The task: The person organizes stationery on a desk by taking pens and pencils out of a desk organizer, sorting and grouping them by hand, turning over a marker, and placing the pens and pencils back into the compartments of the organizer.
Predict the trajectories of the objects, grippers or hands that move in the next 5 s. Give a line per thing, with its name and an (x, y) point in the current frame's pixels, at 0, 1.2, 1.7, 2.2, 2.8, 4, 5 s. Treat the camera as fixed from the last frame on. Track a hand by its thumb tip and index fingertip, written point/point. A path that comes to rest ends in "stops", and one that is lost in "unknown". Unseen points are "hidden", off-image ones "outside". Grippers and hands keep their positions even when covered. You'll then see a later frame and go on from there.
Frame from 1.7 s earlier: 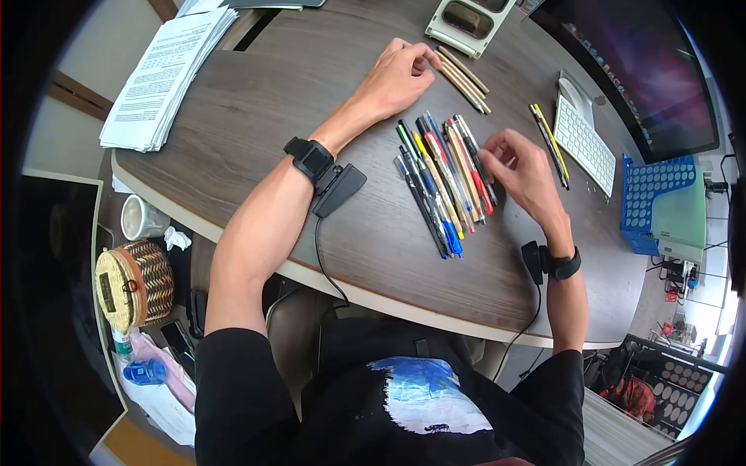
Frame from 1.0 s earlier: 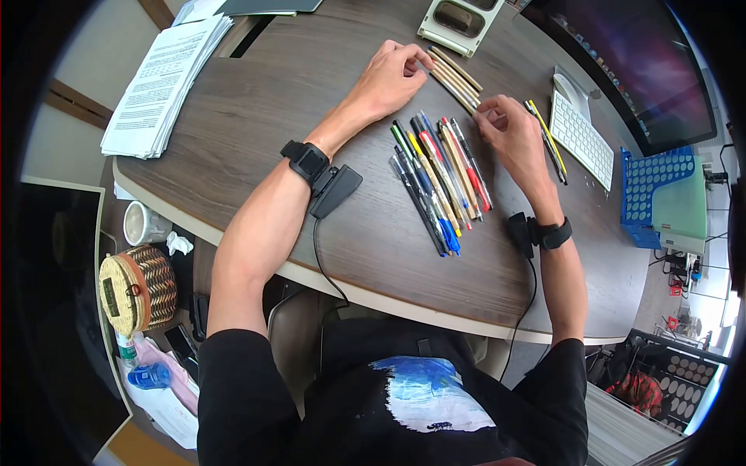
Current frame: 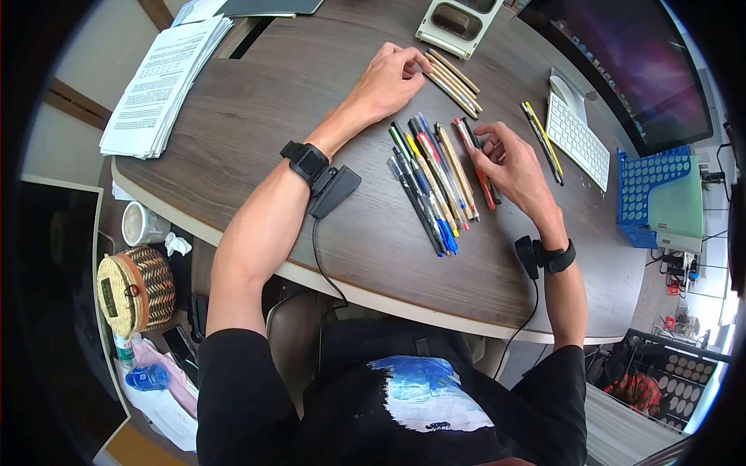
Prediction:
red gel pen: (478, 167) (510, 173) (529, 217) (544, 237) (544, 237) (544, 237) hidden
black gel pen: (483, 161) (502, 173) (525, 228) (530, 230) (530, 230) (530, 230) hidden
black and clear gel pen: hidden hidden hidden (461, 153) (463, 153) (489, 157) hidden
tan wooden pen: hidden (473, 154) (473, 154) (474, 151) (472, 136) (452, 94) (452, 94)
bunch of tan wooden pens: (458, 170) (458, 170) (458, 170) (458, 170) (458, 170) (458, 170) (466, 148)
right hand: (471, 155)/(479, 139) (509, 188)/(515, 174) (527, 218)/(534, 205) (483, 181)/(484, 157) (482, 163)/(483, 150) (483, 160)/(483, 141) (477, 171)/(481, 158)

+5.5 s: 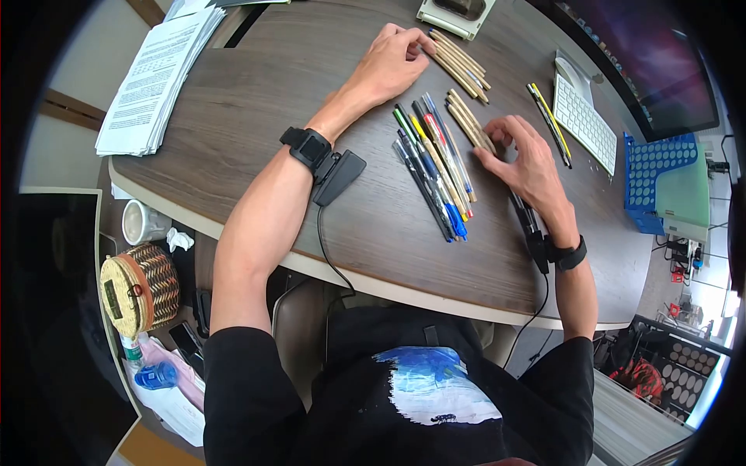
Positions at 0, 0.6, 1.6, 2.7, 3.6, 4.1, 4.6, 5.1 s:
clear blue pen: (450, 144) (450, 144) (450, 144) (444, 144) (455, 139) (455, 139) (455, 139) (467, 134)
bunch of tan wooden pens: (470, 123) (448, 68) (455, 76) stops
tan wooden pen: hidden hidden (455, 139) (463, 54) (463, 54) (463, 54) hidden hidden
tan wooden pen: hidden hidden hidden (447, 165) (454, 164) (469, 166) (474, 67) (487, 61)
right hand: (481, 149)/(494, 135) (460, 92)/(472, 85) (458, 149)/(468, 145) (442, 136)/(449, 127) (447, 140)/(453, 127) (456, 145)/(462, 138) (464, 55)/(476, 55) (452, 115)/(456, 97)

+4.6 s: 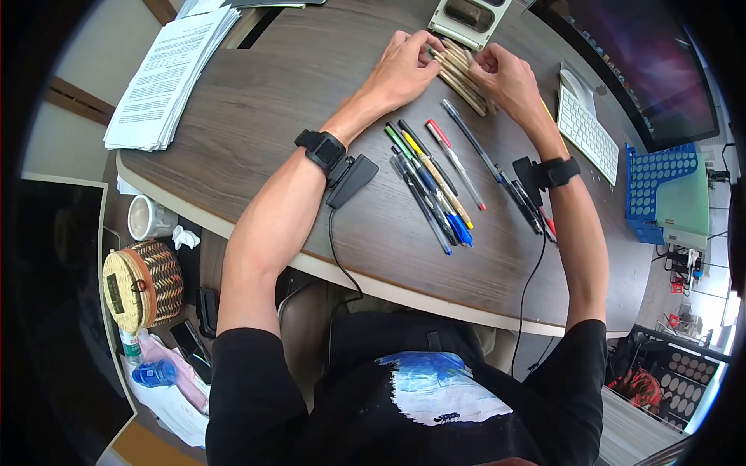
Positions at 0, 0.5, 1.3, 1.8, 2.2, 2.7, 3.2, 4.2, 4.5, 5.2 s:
clear blue pen: (472, 141) (473, 142) (487, 179) (505, 191) stops
clear pen with red cap: (457, 163) (457, 163) (484, 182) (504, 201) stops
bunch of assorted pens and pencils: (430, 186) (430, 186) (430, 186) (430, 186) (430, 186) (430, 186) (429, 206) (421, 197) (415, 193) (500, 221)
tan wooden pen: (448, 190) (448, 190) (448, 190) (448, 190) (448, 190) (448, 190) (432, 184) (416, 83) stops
left hand: (439, 64)/(440, 50) (439, 64)/(441, 50) (437, 65)/(440, 52) (440, 65)/(442, 52) (436, 62)/(438, 51) (442, 90)/(447, 78) (442, 177)/(457, 172) (433, 179)/(444, 147) (408, 223)/(442, 156) (489, 246)/(529, 183)
right hand: (471, 67)/(482, 67) (459, 124)/(463, 107) (470, 170)/(466, 147) (527, 159)/(533, 160) (539, 154)/(541, 166) (548, 151)/(545, 162) (547, 156)/(543, 162) (544, 154)/(543, 165) (543, 152)/(542, 162) (547, 154)/(545, 158)

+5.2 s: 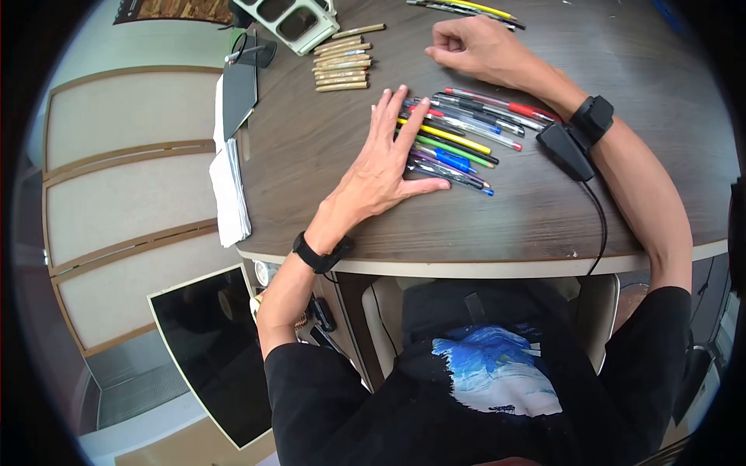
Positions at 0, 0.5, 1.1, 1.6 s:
red gel pen: (501, 104) (501, 104) (511, 84) (509, 82)
clear pen with red cap: (469, 126) (512, 120) stops
bunch of assorted pens and pencils: (449, 155) (495, 144) (484, 137) (484, 137)
left hand: (445, 189)/(428, 101) (487, 172)/(475, 83) (367, 100)/(385, 71) (368, 97)/(379, 74)
right hand: (429, 50)/(449, 50) (458, 35)/(479, 47) (507, 87)/(527, 82) (510, 97)/(526, 80)

